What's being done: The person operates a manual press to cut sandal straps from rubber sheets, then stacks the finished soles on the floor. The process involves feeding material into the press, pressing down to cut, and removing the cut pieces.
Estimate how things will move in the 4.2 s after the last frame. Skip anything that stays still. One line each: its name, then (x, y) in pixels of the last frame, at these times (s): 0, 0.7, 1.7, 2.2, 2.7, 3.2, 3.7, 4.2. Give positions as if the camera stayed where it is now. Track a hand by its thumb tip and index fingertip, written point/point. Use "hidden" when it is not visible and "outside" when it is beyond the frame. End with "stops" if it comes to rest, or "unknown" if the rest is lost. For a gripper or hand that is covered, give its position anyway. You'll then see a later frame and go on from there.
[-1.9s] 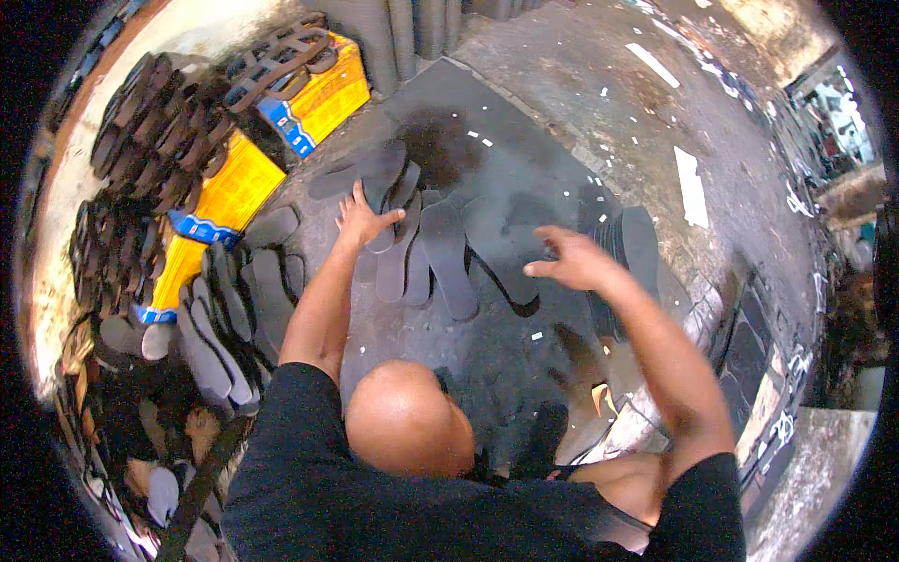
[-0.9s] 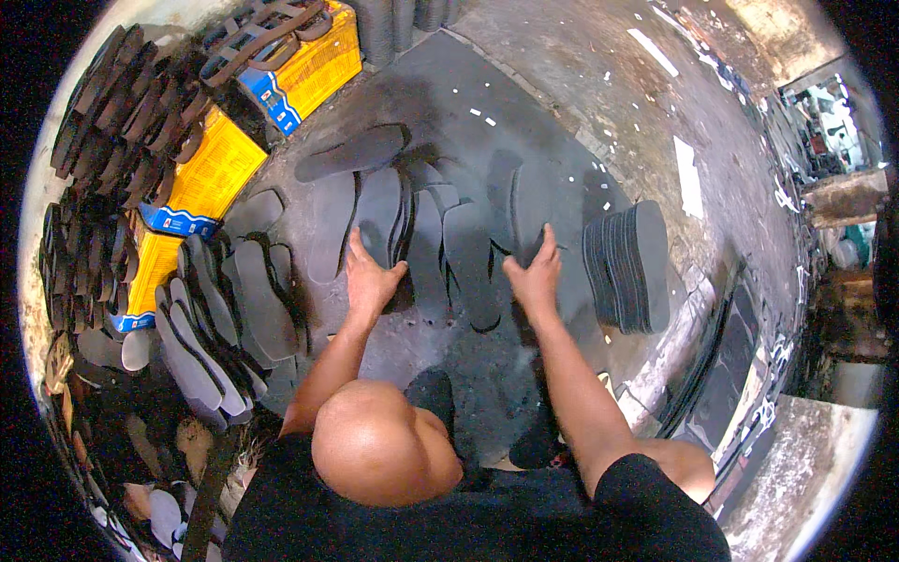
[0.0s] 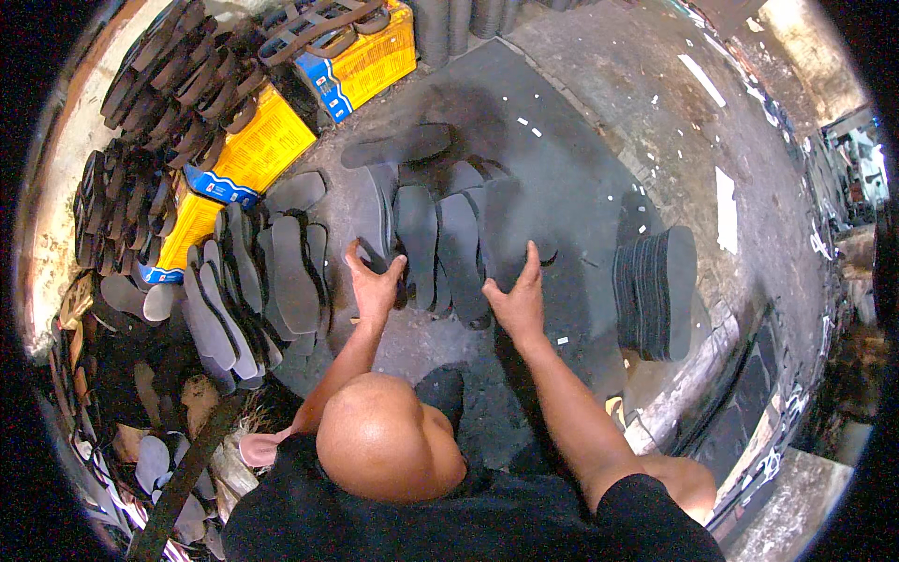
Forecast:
small bunch of grey rubber soles: (374, 211) (392, 220) (393, 226) (402, 222) (394, 221) (364, 221) (422, 257) (419, 258)
thick bunch of dark rubber soles: (507, 232) (464, 232) (466, 236) (535, 218) (523, 224) (481, 238) (476, 261) (496, 249)
left hand: (402, 259)/(355, 242) (384, 249)/(362, 249) (416, 268)/(365, 241) (423, 266)/(378, 236) (409, 269)/(364, 233) (391, 264)/(338, 238) (443, 272)/(419, 258) (422, 270)/(432, 266)
right hand: (488, 283)/(536, 243) (457, 270)/(492, 257) (462, 271)/(498, 256) (532, 266)/(573, 249) (497, 263)/(524, 243) (464, 268)/(504, 252) (478, 274)/(469, 271) (501, 274)/(486, 261)

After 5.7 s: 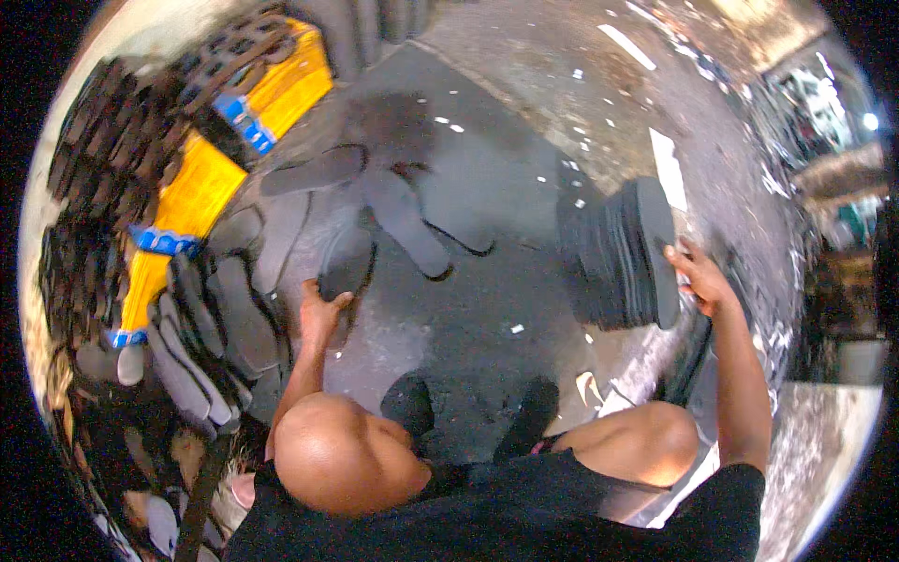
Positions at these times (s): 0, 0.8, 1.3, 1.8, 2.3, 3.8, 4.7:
tall stack of dark rubber soles: (604, 264) (604, 264) (604, 264) (604, 264) (604, 264) (604, 264) (627, 257)
small bunch of grey rubber soles: (346, 260) (398, 223) (441, 231) (402, 249) (386, 249) (389, 287) hidden
dark grey rubber sole: (315, 170) (319, 178) (286, 217) (362, 255) hidden hidden hidden
light grey rubber sole: (281, 239) (281, 239) (267, 270) hidden hidden hidden hidden
left hand: (346, 295)/(314, 279) (318, 198)/(309, 166) (287, 253)/(259, 225) (368, 277)/(367, 261) (339, 258)/(335, 240) (372, 323)/(360, 252) (564, 233)/(530, 221)
right hand: (664, 247)/(680, 236) (392, 276)/(422, 246) (437, 264)/(470, 227) (407, 259)/(396, 251) (403, 296)/(431, 236) (425, 299)/(429, 262) (670, 233)/(663, 243)

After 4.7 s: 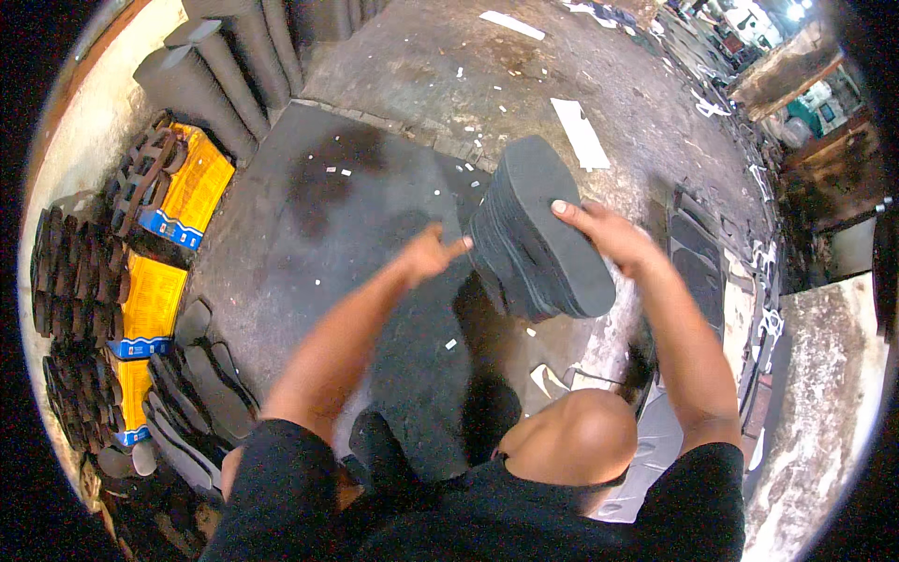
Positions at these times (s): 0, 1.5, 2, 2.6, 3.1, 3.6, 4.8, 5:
tall stack of dark rubber soles: (531, 246) (326, 294) (320, 290) (307, 270) (307, 270) (319, 281) (315, 273) (318, 271)
left hand: (469, 241)/(441, 237) (293, 325)/(254, 334) (292, 327)/(249, 324) (277, 325)/(229, 306) (262, 311)/(232, 314) (300, 318)/(247, 317) (283, 339)/(251, 314) (279, 331)/(251, 312)
right hand: (558, 210)/(570, 218) (402, 243)/(408, 244) (366, 259)/(394, 245) (376, 277)/(390, 233) (362, 254)/(405, 227) (360, 283)/(391, 221) (383, 271)/(387, 238) (383, 275)/(392, 236)

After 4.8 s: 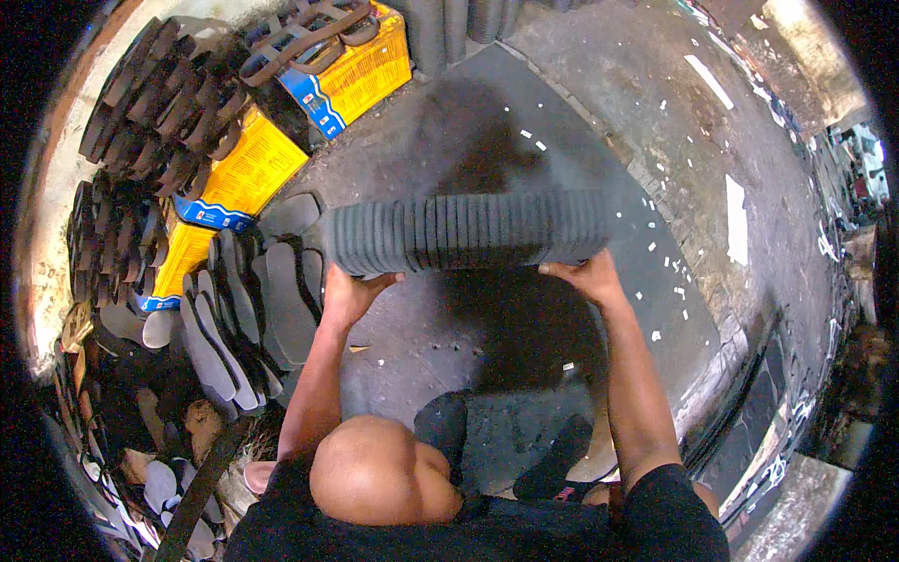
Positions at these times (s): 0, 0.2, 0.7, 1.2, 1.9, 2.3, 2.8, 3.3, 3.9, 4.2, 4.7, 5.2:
tall stack of dark rubber soles: (466, 232) (470, 231) (466, 238) (465, 238) (586, 151) (628, 170) (610, 165) (599, 174) stops
grey rubber sole: (288, 302) (288, 302) (288, 302) (288, 302) (288, 302) (288, 302) (288, 302) (283, 296) (354, 315) (376, 359) (394, 362) (406, 376)
left hand: (398, 284)/(370, 240) (399, 275)/(373, 238) (401, 253)/(365, 245) (400, 258)/(364, 246) (481, 156)/(497, 174) (559, 187)/(572, 205) (474, 239)/(474, 240) (330, 313)/(305, 296) (395, 330)/(346, 294) (345, 321)/(316, 299) (409, 321)/(393, 290) (361, 336)/(317, 323)
right hand: (544, 266)/(560, 234) (543, 270)/(563, 233) (525, 251)/(567, 234) (523, 258)/(573, 239) (649, 127)/(687, 104) (648, 83)/(684, 109) (617, 91)/(657, 117) (659, 99)/(680, 111) (404, 282)/(403, 250) (408, 342)/(389, 304) (425, 369)/(406, 340) (456, 367)/(436, 316)

